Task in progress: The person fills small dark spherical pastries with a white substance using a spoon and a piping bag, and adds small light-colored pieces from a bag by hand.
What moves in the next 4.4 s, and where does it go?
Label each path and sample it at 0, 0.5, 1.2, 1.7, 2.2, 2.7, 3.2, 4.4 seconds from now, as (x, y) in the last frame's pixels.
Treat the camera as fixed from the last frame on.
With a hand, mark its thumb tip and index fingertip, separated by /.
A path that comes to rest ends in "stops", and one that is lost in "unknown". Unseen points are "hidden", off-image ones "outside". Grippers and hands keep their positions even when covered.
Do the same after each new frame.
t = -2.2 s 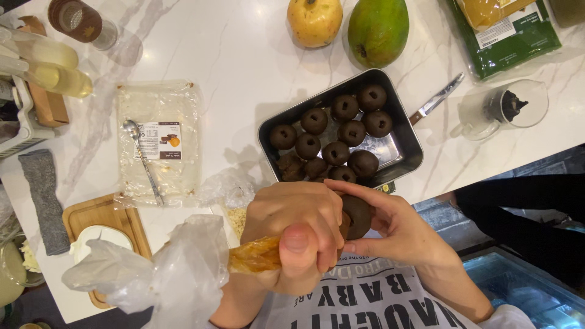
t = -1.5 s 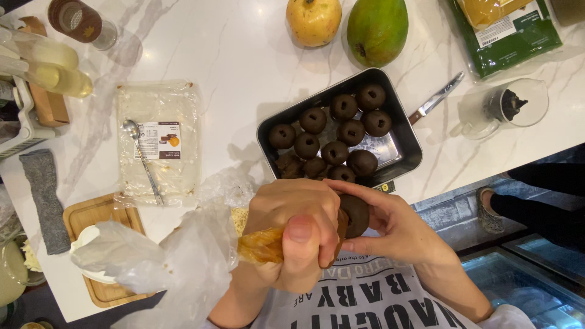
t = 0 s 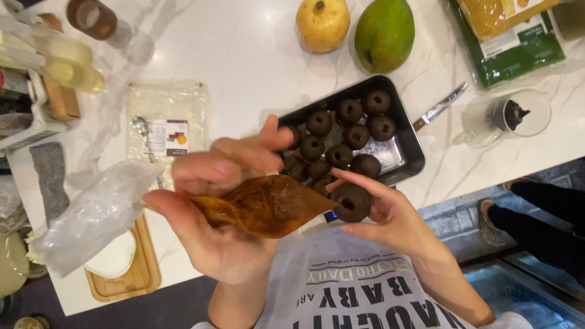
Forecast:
piping bag with amber filling: (251, 208) (250, 205) (311, 159) (326, 102) (403, 69) (414, 85) (352, 75) (245, 140)
dark spherical pastry: (350, 202) (390, 158) (401, 161) (401, 161) (401, 161) (401, 161) (401, 161) (395, 162)
left hand: (148, 198)/(227, 184) (130, 203)/(242, 200) (350, 157)/(370, 154) (364, 97)/(369, 69) (410, 81)/(391, 95) (429, 108)/(412, 107) (378, 80)/(390, 84) (141, 127)/(198, 133)
right hand: (346, 234)/(337, 174) (388, 174)/(391, 141) (385, 206)/(407, 138) (258, 37)/(277, 40) outside outside outside (396, 178)/(390, 147)

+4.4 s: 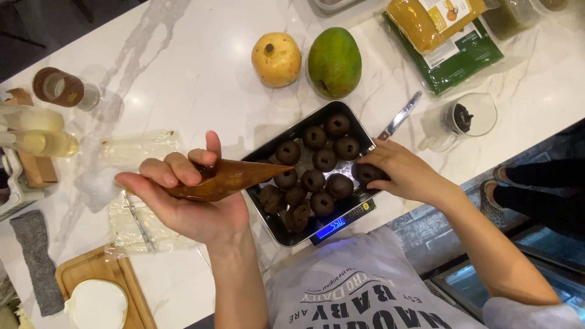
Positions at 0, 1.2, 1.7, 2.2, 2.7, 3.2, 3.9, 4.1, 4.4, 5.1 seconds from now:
piping bag with amber filling: (215, 180) (246, 262) (276, 238) (284, 246) (297, 244) (303, 248) (316, 249) (305, 260) (262, 251) (253, 259)
left hand: (114, 184)/(168, 182) (300, 256)/(314, 281) (349, 235)/(339, 264) (360, 242)/(341, 270) (352, 245)/(334, 274) (328, 248)/(316, 275) (70, 314)/outside (115, 312)/outside (314, 238)/(308, 269) (320, 256)/(324, 260)
right hand: (372, 189)/(361, 161) (334, 249)/(330, 188) (327, 229)/(314, 189) (317, 234)/(304, 196) (317, 243)/(305, 199) (316, 248)/(308, 198) (322, 255)/(314, 200) (321, 256)/(314, 200) (339, 239)/(333, 187) (337, 239)/(331, 185)

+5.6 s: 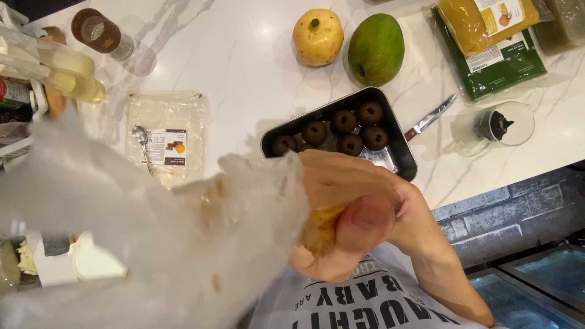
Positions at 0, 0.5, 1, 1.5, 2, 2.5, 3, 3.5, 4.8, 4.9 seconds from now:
piping bag with amber filling: (318, 228) (314, 218) (238, 187) (233, 187) (231, 195) (254, 172) (247, 181) (252, 180) (265, 186) (268, 189)
dark spherical pastry: hidden hidden (357, 196) (358, 197) (355, 196) (385, 176) (390, 166) (389, 162) (394, 161) (394, 161)
dark spherical pastry: (375, 138) (375, 138) (375, 138) (375, 138) (375, 138) (375, 138) (375, 138) (375, 138) (362, 167) (354, 180)
left hand: (369, 214)/(370, 218) (348, 206)/(344, 221) (323, 186)/(323, 224) (233, 156)/(276, 212) (225, 168)/(278, 216) (172, 133)/(208, 167) (157, 143)/(195, 180) (162, 144)/(204, 180) (187, 153)/(235, 190) (207, 155)/(254, 192)
right hand: (355, 224)/(355, 171) (354, 225)/(354, 172) (355, 225)/(349, 173) (349, 230)/(343, 171) (350, 227)/(343, 170) (380, 195)/(386, 157) (391, 183)/(392, 154) (392, 171)/(395, 144) (362, 181)/(361, 150) (354, 198)/(347, 163)

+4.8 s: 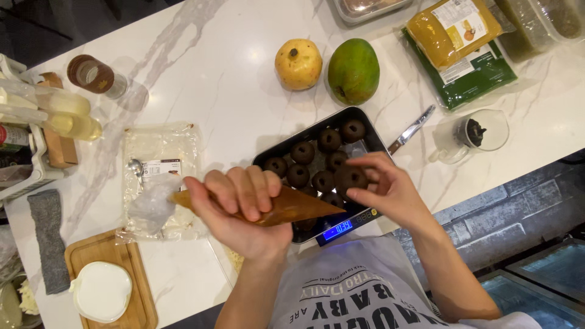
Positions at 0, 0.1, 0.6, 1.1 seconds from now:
piping bag with amber filling: (256, 206) (259, 208) (242, 234) (292, 245)
dark spherical pastry: (350, 180) (343, 193) (342, 207) (354, 208)
left hand: (181, 180)/(228, 212) (200, 181)/(246, 213) (252, 217)/(287, 244) (346, 229)/(332, 242)
right hand: (352, 194)/(348, 164) (346, 211)/(336, 178) (344, 230)/(329, 191) (345, 233)/(329, 189)

